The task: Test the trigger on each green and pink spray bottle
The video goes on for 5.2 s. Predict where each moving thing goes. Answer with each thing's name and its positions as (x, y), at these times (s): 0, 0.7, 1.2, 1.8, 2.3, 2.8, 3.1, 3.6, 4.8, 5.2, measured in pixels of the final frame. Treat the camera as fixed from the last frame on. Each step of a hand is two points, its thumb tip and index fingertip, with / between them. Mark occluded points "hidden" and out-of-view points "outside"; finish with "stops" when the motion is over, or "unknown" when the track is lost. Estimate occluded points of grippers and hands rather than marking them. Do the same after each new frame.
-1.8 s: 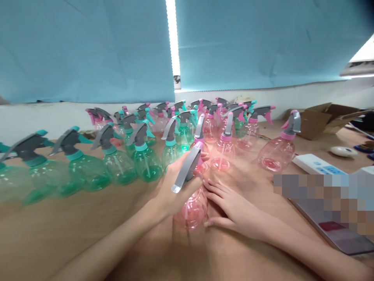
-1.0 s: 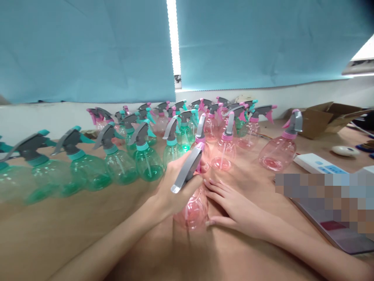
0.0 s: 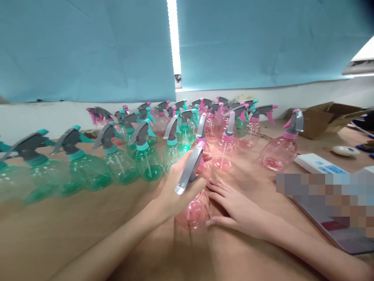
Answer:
left hand: (199, 179)/(209, 163) (200, 178)/(201, 172) (201, 183)/(206, 164) (199, 182)/(204, 171) (204, 176)/(206, 156) (204, 178)/(204, 159) (206, 176)/(205, 154) (205, 176)/(206, 155) (204, 183)/(212, 151) (206, 182)/(210, 153)

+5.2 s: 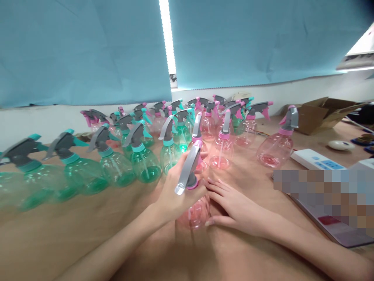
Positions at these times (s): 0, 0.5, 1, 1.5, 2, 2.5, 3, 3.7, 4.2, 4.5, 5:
pink spray bottle: (193, 200) (193, 200) (193, 200) (192, 200) (195, 200) (215, 200) (258, 172) (249, 144) stops
pink spray bottle: (277, 144) (277, 144) (277, 144) (277, 144) (277, 144) (277, 144) (277, 144) (277, 144) (277, 144) (277, 144) (285, 141)
left hand: (202, 183)/(205, 152) (202, 179)/(204, 151) (200, 181)/(205, 163) (199, 182)/(201, 173) (202, 180)/(204, 154) (233, 178)/(224, 155) (262, 177)/(244, 145) (241, 189)/(235, 177) (245, 190)/(239, 181) (250, 190)/(245, 183) (251, 196)/(249, 191)
right hand: (206, 229)/(201, 194) (209, 230)/(201, 193) (211, 233)/(202, 191) (211, 235)/(201, 190) (209, 239)/(203, 200) (212, 227)/(211, 187) (253, 189)/(250, 157) (245, 151)/(246, 134) (259, 148)/(258, 135) (295, 135)/(295, 135) (291, 120)/(289, 123)

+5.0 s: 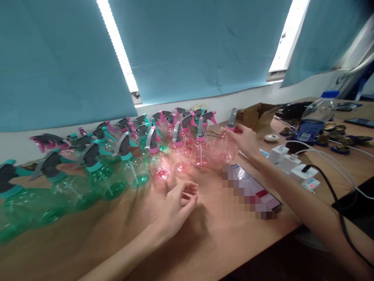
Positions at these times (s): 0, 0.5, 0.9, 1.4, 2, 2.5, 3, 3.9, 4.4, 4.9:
pink spray bottle: (227, 144) (197, 190) (157, 206) (144, 215) (140, 216) (142, 215) (142, 215) (142, 215) (139, 216) (142, 215)
left hand: (196, 195)/(197, 191) (178, 183)/(175, 172) (161, 187)/(156, 168) (141, 191)/(140, 185) (138, 193)/(133, 194) (141, 191)/(141, 184) (142, 190)/(142, 182) (141, 190)/(141, 181) (137, 193)/(133, 195) (142, 191)/(145, 183)
right hand: (222, 128)/(226, 130) (185, 179)/(192, 170) (140, 221)/(150, 196) (157, 235)/(155, 198) (168, 236)/(162, 200) (166, 225)/(161, 200) (166, 224)/(162, 200) stops

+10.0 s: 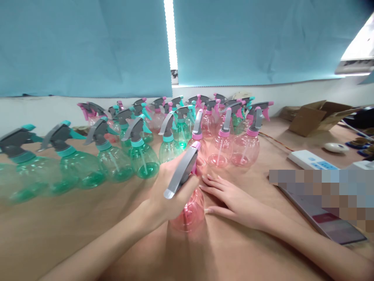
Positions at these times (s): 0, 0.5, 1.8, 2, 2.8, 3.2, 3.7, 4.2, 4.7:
pink spray bottle: (186, 202) (189, 200) (188, 201) (188, 201) (187, 204) (188, 203) (205, 205) (266, 189) (289, 138)
left hand: (192, 177)/(197, 177) (194, 175)/(202, 162) (195, 172)/(200, 163) (195, 174)/(197, 170) (194, 176)/(195, 178) (194, 174)/(193, 177) (209, 170)/(211, 159) (288, 176)/(258, 143) (252, 188)/(249, 177)
right hand: (206, 213)/(199, 186) (206, 214)/(198, 186) (206, 214)/(199, 186) (206, 214)/(199, 186) (206, 215)/(199, 186) (209, 235)/(196, 192) unknown

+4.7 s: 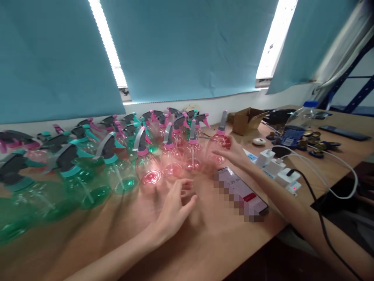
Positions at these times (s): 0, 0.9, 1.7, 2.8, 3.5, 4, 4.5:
pink spray bottle: (220, 145) (213, 150) (213, 150) (213, 150) hidden hidden hidden
smartphone: (243, 193) (236, 188) (241, 183) (188, 222) hidden hidden hidden
left hand: (193, 195)/(192, 185) (192, 198)/(191, 187) (192, 200)/(191, 188) outside outside outside outside
right hand: (211, 150)/(219, 138) (225, 193)/(240, 167) (233, 185)/(248, 168) (56, 279)/(49, 268) outside outside outside

